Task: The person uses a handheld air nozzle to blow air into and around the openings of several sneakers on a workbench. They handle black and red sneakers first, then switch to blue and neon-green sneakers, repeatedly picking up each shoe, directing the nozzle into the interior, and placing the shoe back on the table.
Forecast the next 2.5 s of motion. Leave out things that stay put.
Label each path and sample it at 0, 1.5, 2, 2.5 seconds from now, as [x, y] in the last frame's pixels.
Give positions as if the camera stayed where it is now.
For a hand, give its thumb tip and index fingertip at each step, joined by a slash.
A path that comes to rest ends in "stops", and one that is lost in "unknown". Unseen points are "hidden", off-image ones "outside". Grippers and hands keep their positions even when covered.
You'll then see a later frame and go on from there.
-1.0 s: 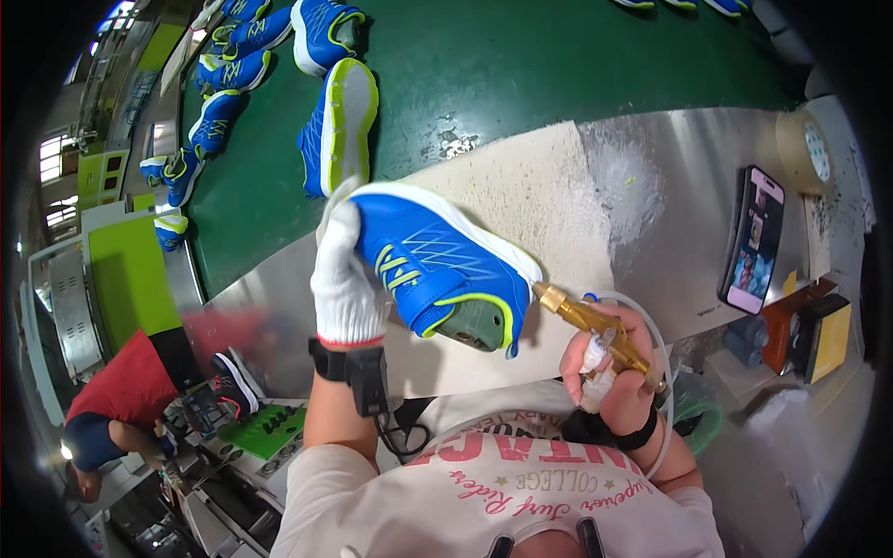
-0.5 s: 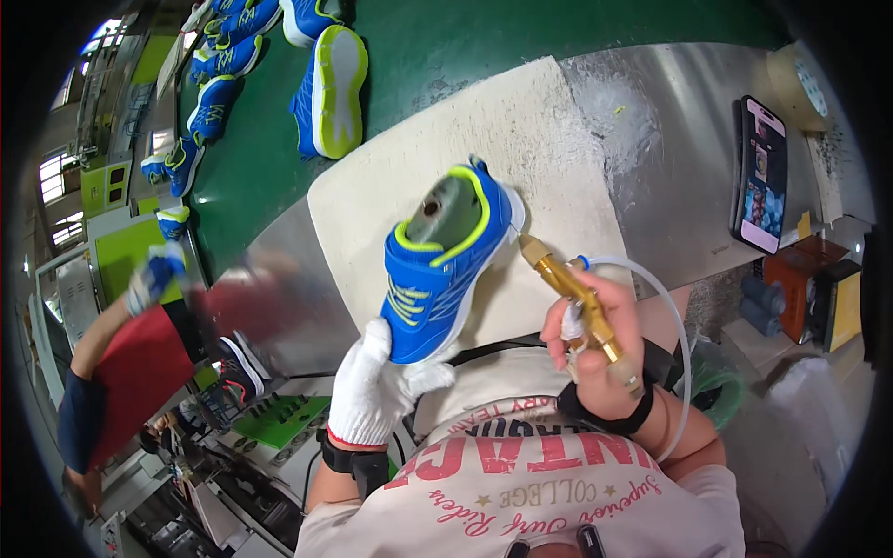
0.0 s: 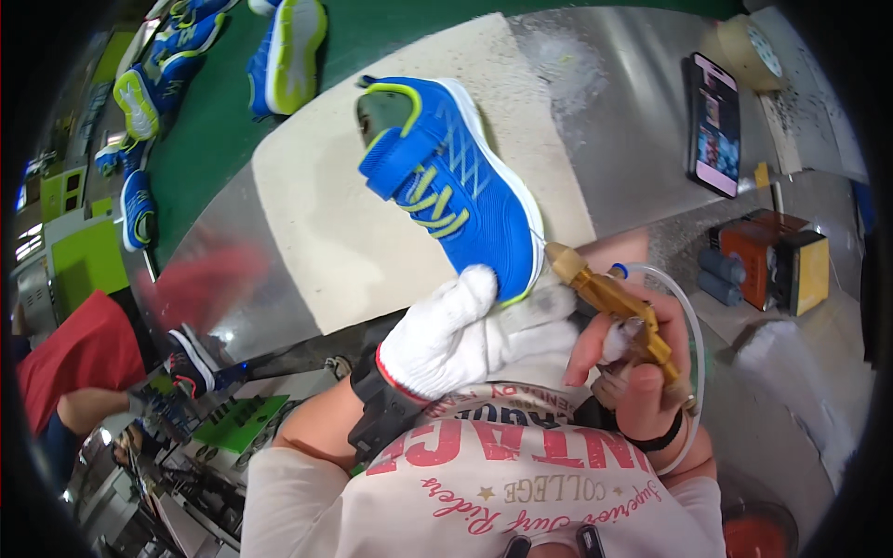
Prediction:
blue and neon-green sneaker: [458, 188] outside outside outside
brass air nozzle with hose: [614, 304] [606, 104] [612, 102] [580, 159]
blue and neon-green sneaker: [286, 56] [286, 56] [305, 25] [385, 107]
left hand: [472, 264]/[539, 249] outside [308, 66]/[259, 30] [343, 38]/[303, 37]
right hand: [644, 390]/[611, 282] [626, 126]/[613, 100] [627, 112]/[612, 91] [569, 183]/[579, 112]

